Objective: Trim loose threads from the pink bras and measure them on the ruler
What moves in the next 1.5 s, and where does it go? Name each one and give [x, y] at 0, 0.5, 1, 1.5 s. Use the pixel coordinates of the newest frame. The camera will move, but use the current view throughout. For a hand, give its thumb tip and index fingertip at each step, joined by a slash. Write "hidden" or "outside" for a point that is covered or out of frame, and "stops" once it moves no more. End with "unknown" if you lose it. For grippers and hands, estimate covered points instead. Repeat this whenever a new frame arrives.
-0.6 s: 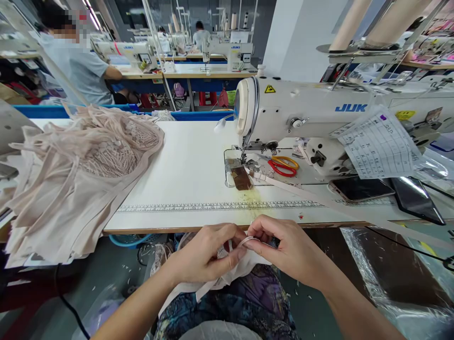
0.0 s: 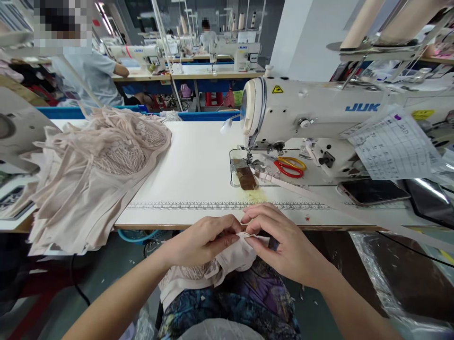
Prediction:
pale pink bra: [211, 268] [210, 263] [217, 263] [221, 247]
left hand: [238, 237]/[241, 240] [235, 232]/[238, 234] [238, 224]/[239, 232] [233, 216]/[229, 227]
right hand: [251, 234]/[253, 240] [249, 227]/[250, 235] [250, 222]/[249, 230] [298, 188]/[296, 184]

